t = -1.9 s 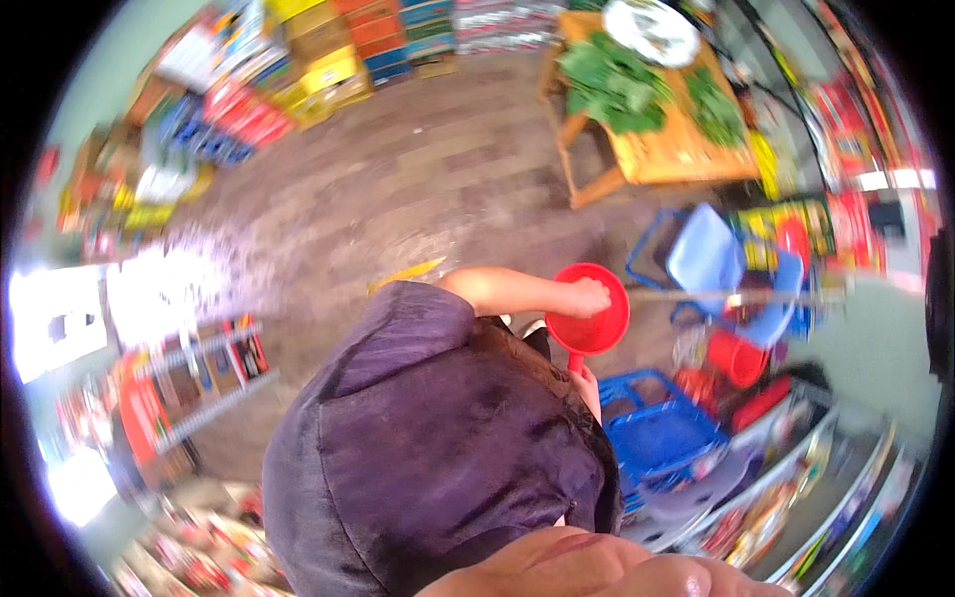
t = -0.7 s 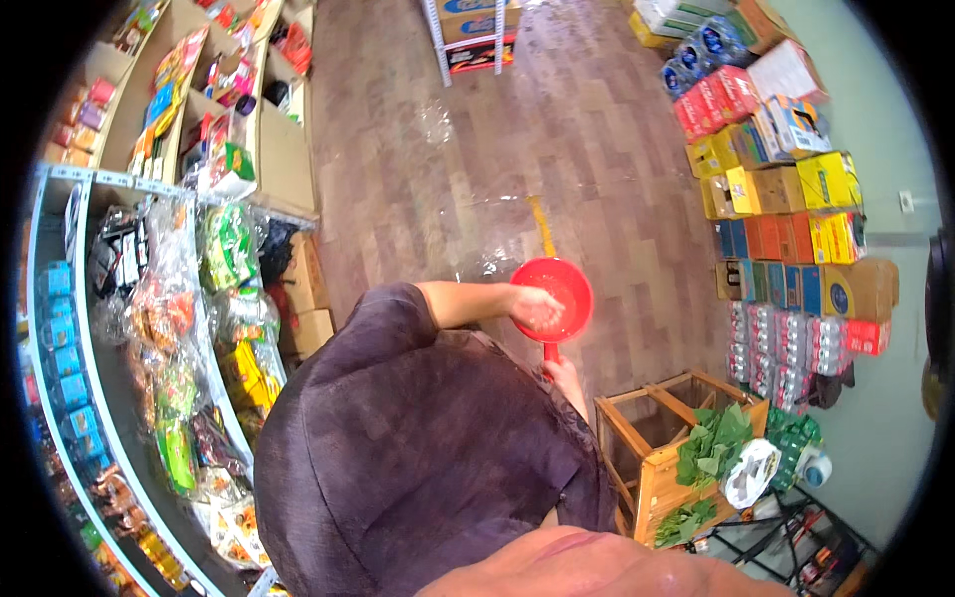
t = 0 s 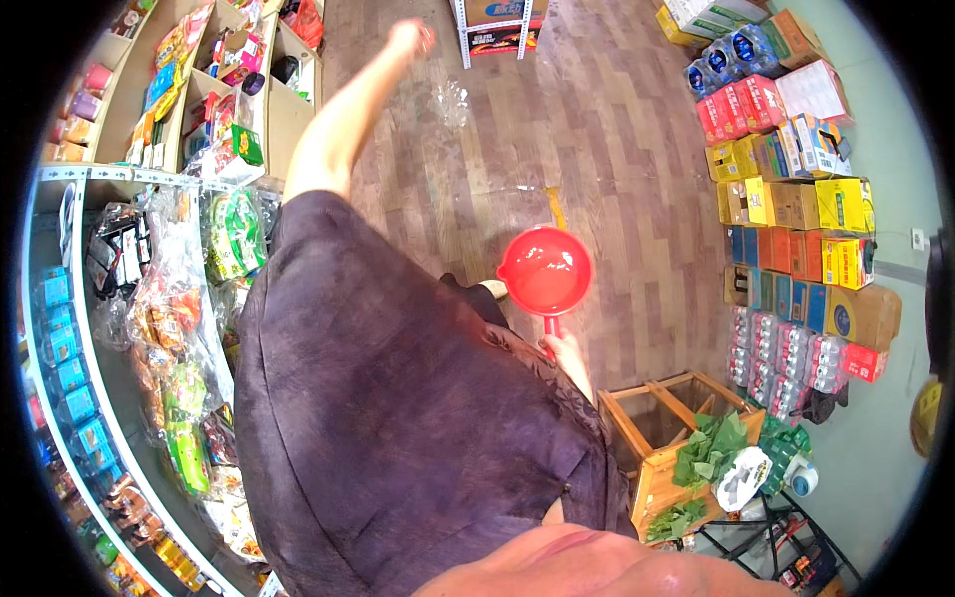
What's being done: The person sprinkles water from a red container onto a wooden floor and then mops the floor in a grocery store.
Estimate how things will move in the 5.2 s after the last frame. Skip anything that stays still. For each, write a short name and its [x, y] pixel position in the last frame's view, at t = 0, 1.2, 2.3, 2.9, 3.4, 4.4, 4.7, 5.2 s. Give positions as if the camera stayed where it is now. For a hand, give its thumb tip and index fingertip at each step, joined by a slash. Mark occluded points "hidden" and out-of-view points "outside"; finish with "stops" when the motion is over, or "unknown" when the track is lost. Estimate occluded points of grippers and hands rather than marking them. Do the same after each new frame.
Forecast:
red plastic water scoop: [548, 273] [548, 271] [474, 238] [434, 190] [470, 125] [627, 102] [643, 81] [661, 23]
left hand: [422, 26]/[429, 29] [599, 76]/[609, 84] [472, 228]/[470, 224] [431, 167]/[430, 172] outside [632, 94]/[635, 97] [640, 79]/[643, 83] [652, 41]/[649, 43]
right hand: [544, 337]/[544, 340] [536, 330]/[538, 329] [487, 305]/[488, 302] [456, 244]/[455, 241] [458, 177]/[458, 180] [621, 142]/[619, 145] [641, 118]/[639, 121] [675, 51]/[675, 56]

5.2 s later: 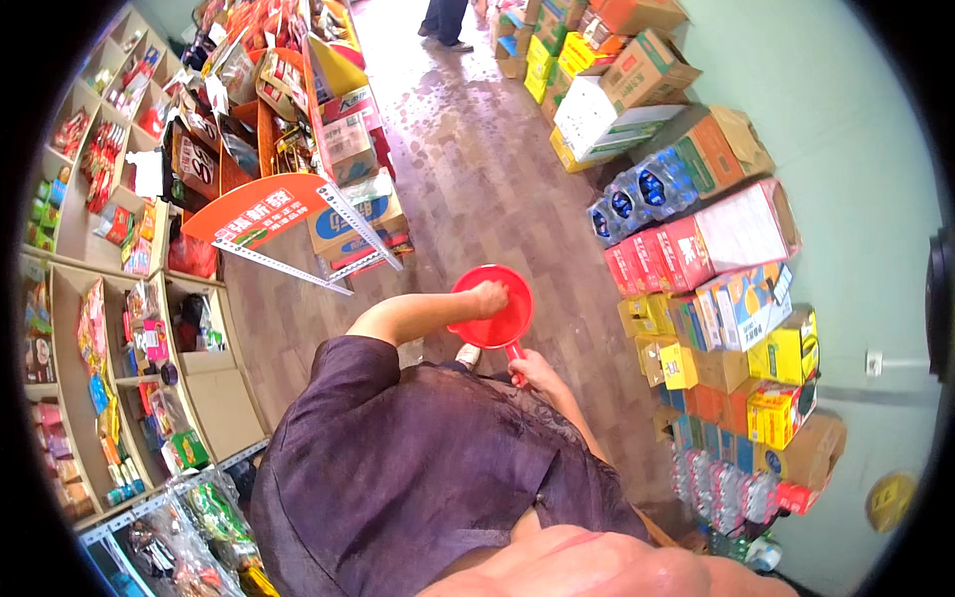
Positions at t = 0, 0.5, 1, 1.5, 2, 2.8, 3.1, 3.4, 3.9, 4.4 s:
red plastic water scoop: [494, 309] [475, 207] [515, 155] [499, 81] [482, 49] outside outside outside outside outside
left hand: [496, 306]/[495, 305] [480, 224]/[484, 230] [419, 20]/[418, 25] [470, 72]/[472, 76] [470, 70]/[476, 69] [475, 1]/[476, 5] [461, 6]/[463, 12] [465, 14]/[469, 17] outside outside/[436, 0]
right hand: [510, 363]/[512, 366] [516, 241]/[517, 243] [547, 179]/[550, 182] [532, 101]/[532, 104] [511, 60]/[512, 63] [502, 7]/[503, 10] outside/[490, 1] [476, 2]/[477, 4] outside outside

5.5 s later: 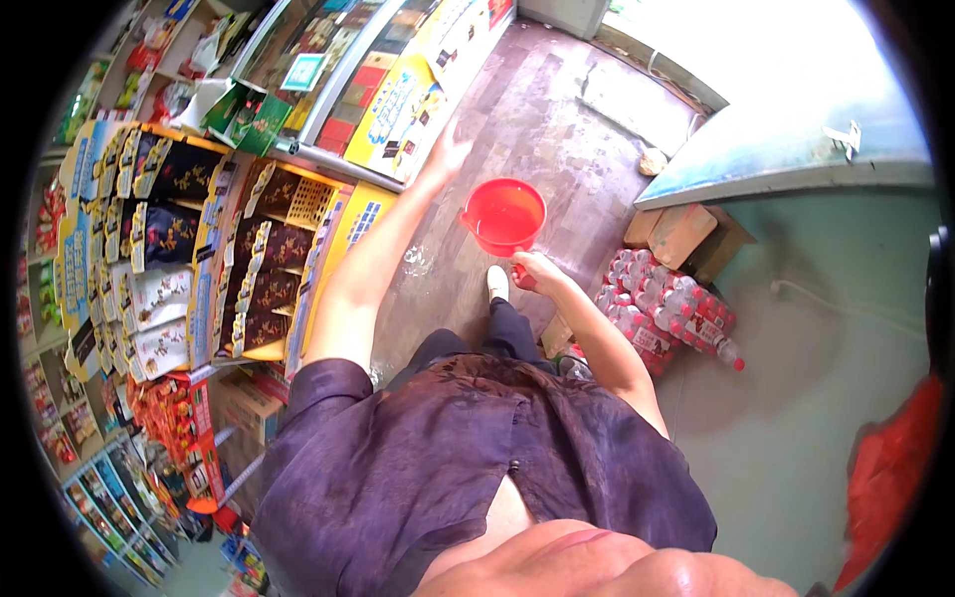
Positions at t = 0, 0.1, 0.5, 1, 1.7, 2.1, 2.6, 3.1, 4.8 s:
red plastic water scoop: [506, 218] [495, 221] [418, 286] [348, 434] [355, 537] [361, 563] [356, 566] [341, 574] [285, 572]
left hand: [463, 143]/[449, 118] [429, 211]/[420, 197] [389, 394]/[392, 393] [405, 442]/[409, 438] [368, 506]/[369, 500] [390, 521]/[389, 516] [382, 575]/[378, 573] [377, 563]/[379, 563] [367, 574]/[366, 571]
right hand: [506, 261]/[508, 266] [504, 260]/[506, 266] [465, 299]/[470, 301] [378, 406]/[382, 403] [353, 510]/[354, 506] [358, 539]/[357, 537] [349, 546]/[345, 545] [335, 556]/[334, 555] [284, 562]/[285, 561]

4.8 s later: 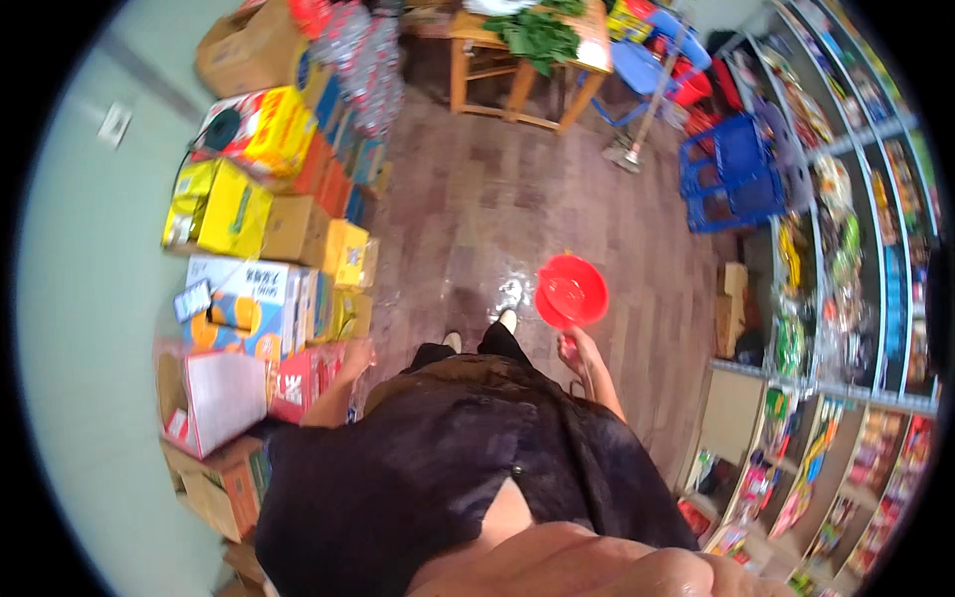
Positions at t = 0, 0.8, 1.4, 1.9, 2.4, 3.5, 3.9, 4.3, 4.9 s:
red plastic water scoop: [571, 294] [670, 248] [729, 204] [752, 162] [748, 97] [705, 64] [699, 60] [699, 60] hidden
round red bucket lid: hidden hidden hidden [637, 11] [637, 11] [637, 11] [637, 11] [643, 14] [697, 71]
left hand: [370, 338]/[375, 350] [432, 287]/[427, 288] [553, 147]/[553, 150] [618, 163]/[617, 168] [641, 141]/[638, 145] [687, 112]/[686, 118] [708, 100]/[707, 106] [707, 101]/[708, 108] [710, 115]/[711, 121]
right hand: [569, 329]/[566, 334] [653, 278]/[649, 281] [717, 237]/[711, 236] [745, 192]/[741, 194] [747, 121]/[744, 123] [705, 76]/[704, 79] [684, 58]/[681, 61] [661, 25]/[657, 25] [712, 87]/[710, 87]

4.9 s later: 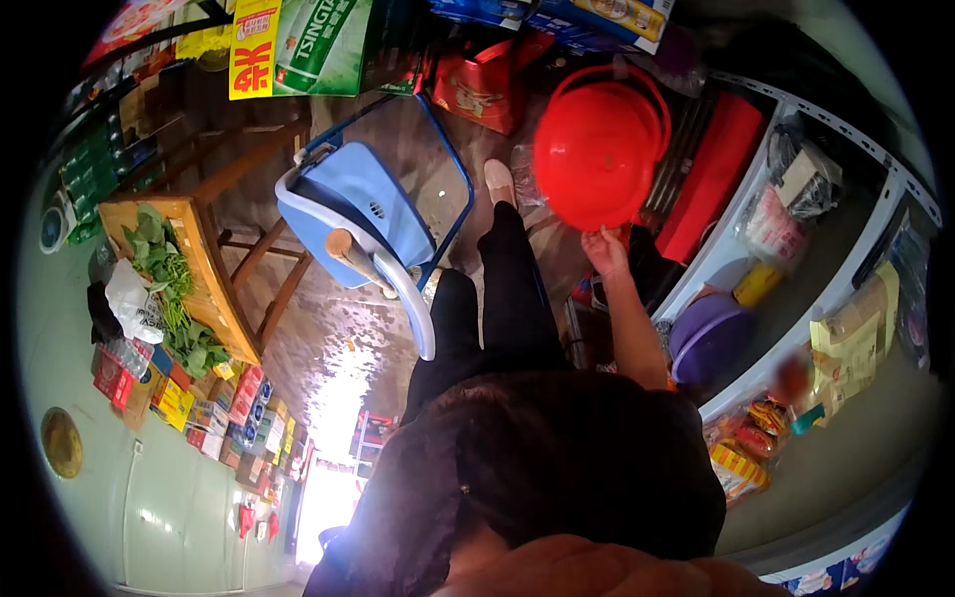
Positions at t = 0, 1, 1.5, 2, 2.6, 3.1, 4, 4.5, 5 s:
string mop with wooden handle: hidden [375, 274] [327, 326] [366, 408] [354, 398] [386, 411] [417, 424] [417, 443] [418, 456]
left hand: [389, 415]/[395, 414] [446, 369]/[451, 365] [451, 376]/[453, 370] [392, 366]/[393, 360] [354, 455]/[350, 456] [380, 471]/[378, 465] [472, 468]/[470, 463] [477, 467]/[475, 461] [470, 463]/[469, 460]
right hand: [604, 225]/[603, 217] [355, 219]/[371, 192] [160, 311]/[155, 291] [355, 468]/[368, 461] [346, 525]/[345, 515] [363, 471]/[365, 465] [411, 465]/[410, 465] [412, 480]/[411, 480] [418, 490]/[418, 490]

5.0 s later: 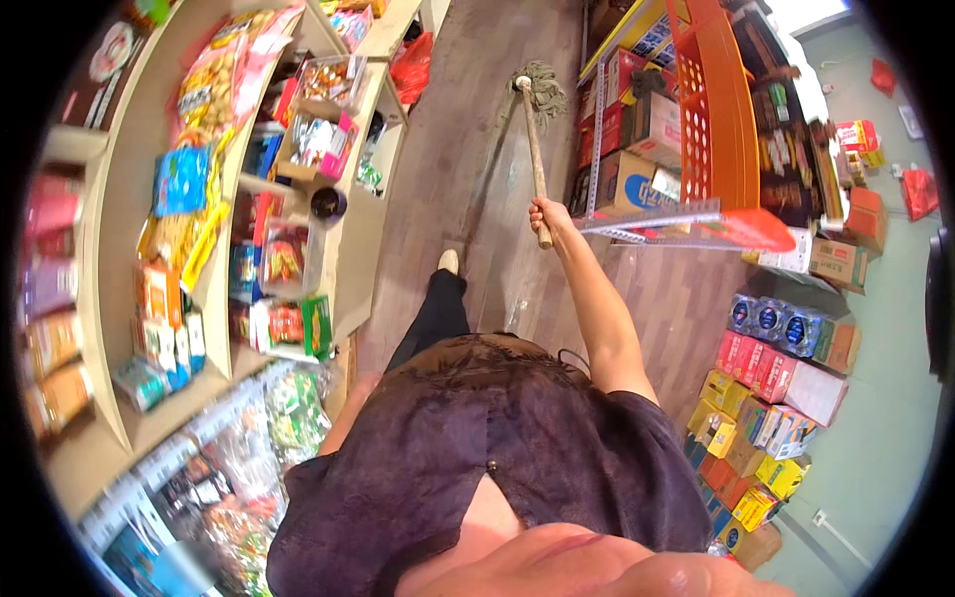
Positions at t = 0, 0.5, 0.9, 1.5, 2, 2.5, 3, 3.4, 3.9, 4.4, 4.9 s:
string mop with wooden handle: [534, 152] [548, 38] outside [540, 82] [529, 39] outside [496, 113] [487, 237] [491, 117] [518, 155] [537, 292]
left hand: [382, 372]/[385, 374] [361, 229]/[364, 234] [399, 117]/[399, 126] [540, 117]/[545, 118] [530, 69]/[532, 71] [491, 7]/[494, 8] [491, 158]/[491, 159] [476, 314]/[480, 315] [473, 145]/[472, 146] [505, 205]/[506, 206] [498, 376]/[501, 378]
right hand: [535, 200]/[535, 204] [549, 70]/[551, 74] [553, 11]/[555, 13] [560, 147]/[571, 159] [563, 78]/[571, 85] [509, 15]/[513, 19] [571, 211]/[571, 210] [526, 406]/[531, 410] [478, 210]/[477, 218] [522, 282]/[527, 282] [530, 472]/[534, 475]

